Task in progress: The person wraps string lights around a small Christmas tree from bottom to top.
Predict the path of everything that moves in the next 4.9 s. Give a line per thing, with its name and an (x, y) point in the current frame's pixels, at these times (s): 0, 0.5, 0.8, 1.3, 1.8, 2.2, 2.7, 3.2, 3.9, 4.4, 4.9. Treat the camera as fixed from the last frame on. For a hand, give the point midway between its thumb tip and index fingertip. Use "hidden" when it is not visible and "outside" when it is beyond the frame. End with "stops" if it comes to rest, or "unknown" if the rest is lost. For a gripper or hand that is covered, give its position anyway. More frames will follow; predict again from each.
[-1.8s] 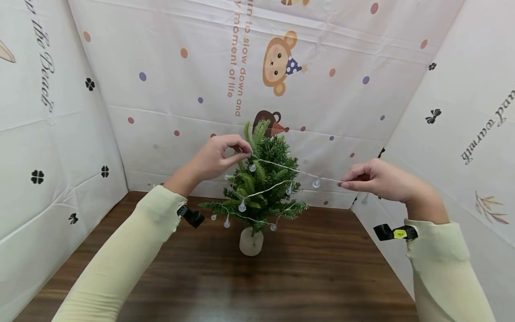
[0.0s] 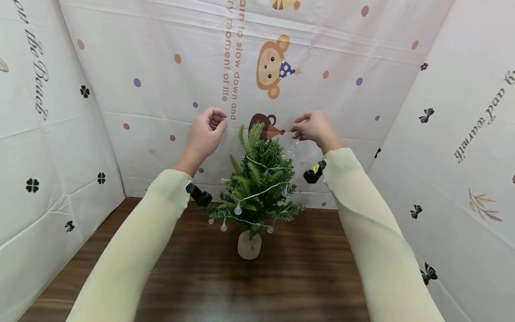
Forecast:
left hand: (226, 119) (252, 129) (262, 128) (265, 134) (259, 120) (252, 117) (244, 123) (242, 126) (269, 115) (276, 141) (271, 135)
right hand: (296, 123) (275, 121) (272, 120) (268, 120) (271, 126) (269, 131) (272, 132) (271, 135) (268, 134) (274, 136) (284, 134)

